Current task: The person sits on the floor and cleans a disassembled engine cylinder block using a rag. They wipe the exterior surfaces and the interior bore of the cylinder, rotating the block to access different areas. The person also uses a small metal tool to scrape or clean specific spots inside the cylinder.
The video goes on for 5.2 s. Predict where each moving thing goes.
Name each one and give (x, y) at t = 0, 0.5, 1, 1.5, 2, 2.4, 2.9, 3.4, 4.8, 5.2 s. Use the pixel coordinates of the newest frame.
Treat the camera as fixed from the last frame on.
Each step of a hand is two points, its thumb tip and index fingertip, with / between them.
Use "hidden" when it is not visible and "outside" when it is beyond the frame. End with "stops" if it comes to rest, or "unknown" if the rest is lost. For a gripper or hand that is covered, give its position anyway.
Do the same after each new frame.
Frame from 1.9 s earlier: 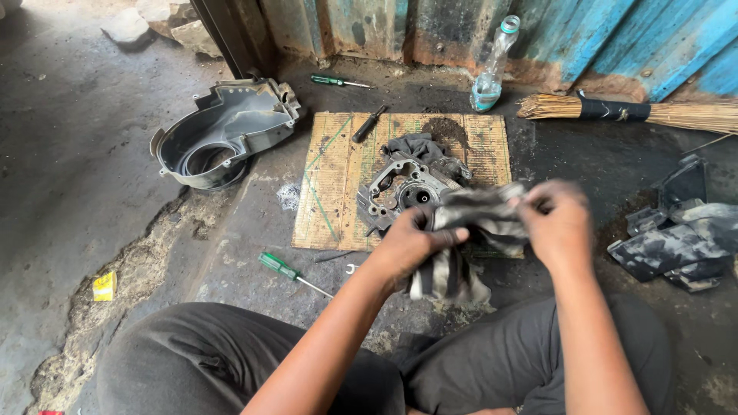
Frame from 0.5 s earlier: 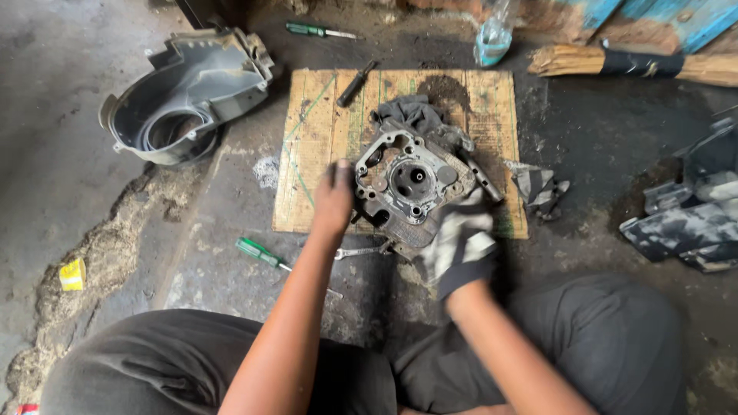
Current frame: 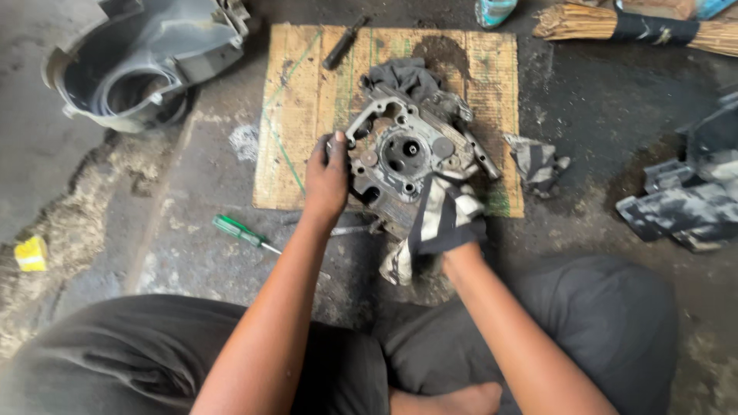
large black-and-white striped rag: (438, 221) (444, 224) (443, 223) (449, 217) (450, 222) (484, 203) (464, 174) (472, 171) (596, 143) (459, 184)
left hand: (341, 132)/(340, 133) (334, 138)/(339, 136) (335, 137)/(346, 139) (339, 135)/(348, 138) (334, 140)/(337, 143) (354, 161)/(332, 168) (358, 160)/(343, 166) (361, 163)/(345, 167) (368, 166)/(347, 166) (368, 168)/(341, 166)
right hand: (417, 209)/(428, 185) (423, 218)/(429, 194) (424, 217)/(431, 194) (426, 206)/(436, 186) (446, 218)/(455, 199) (496, 182)/(501, 167) (471, 190)/(475, 173) (467, 179)/(474, 177) (585, 155)/(574, 159) (452, 213)/(465, 203)

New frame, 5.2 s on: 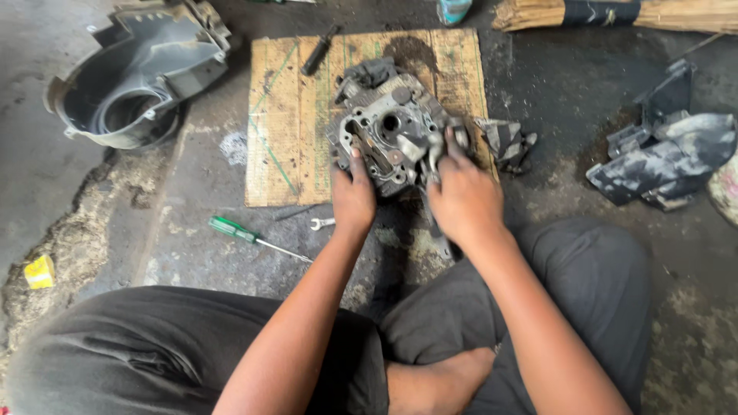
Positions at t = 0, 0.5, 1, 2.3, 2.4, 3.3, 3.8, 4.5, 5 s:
metal engine cylinder block: (392, 133) (392, 132) (410, 141) (405, 142) (407, 142) (396, 140) (403, 144) (394, 128) (384, 135)
large black-and-white striped rag: (438, 156) (446, 212) (552, 152) (444, 156) (452, 156) (465, 239) (545, 164) (564, 136) (494, 148)
left hand: (356, 151)/(332, 156) (359, 147)/(339, 147) (409, 181)/(404, 202) (364, 141)/(337, 153) (364, 140)/(336, 153) (350, 147)/(352, 158) (388, 178)/(391, 192) (351, 154)/(366, 167) (338, 160)/(350, 167)
right hand: (435, 182)/(446, 173) (450, 182)/(450, 181) (575, 115)/(567, 109) (475, 176)/(456, 150) (473, 192)/(446, 170) (472, 209)/(450, 198) (502, 140)/(500, 134) (522, 149)/(523, 134) (432, 201)/(433, 191)

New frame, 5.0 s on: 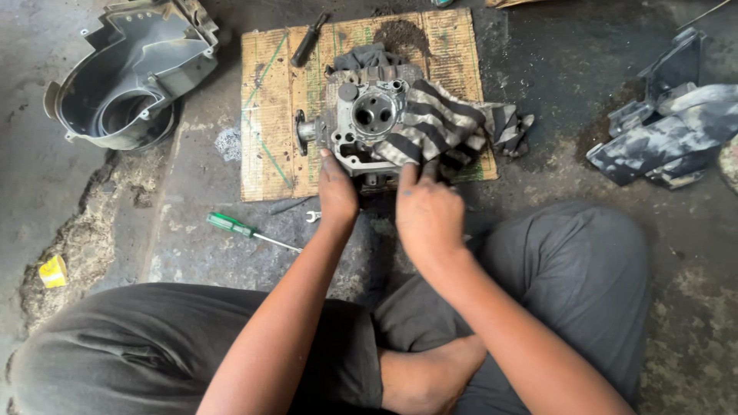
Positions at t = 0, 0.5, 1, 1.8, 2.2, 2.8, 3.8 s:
metal engine cylinder block: (371, 122) (381, 115) (381, 109) (365, 68) (374, 79) (374, 80) (375, 91)
large black-and-white striped rag: (432, 127) (421, 167) (533, 141) (474, 146) (483, 144) stops
flat metal scraper blade: (430, 212) (430, 212) (430, 212) (430, 212) (429, 201) hidden (374, 141)
left hand: (324, 149)/(339, 156) (330, 145)/(365, 154) (346, 141)/(386, 158) (338, 88)/(307, 54) (359, 102)/(328, 58) (372, 129)/(345, 74) (377, 141)/(346, 84)
right hand: (417, 188)/(417, 177) (364, 203)/(365, 197) (625, 107)/(619, 105) (475, 166)/(490, 167) (415, 205)/(438, 201) (456, 144)/(469, 139) (381, 148)/(387, 140)

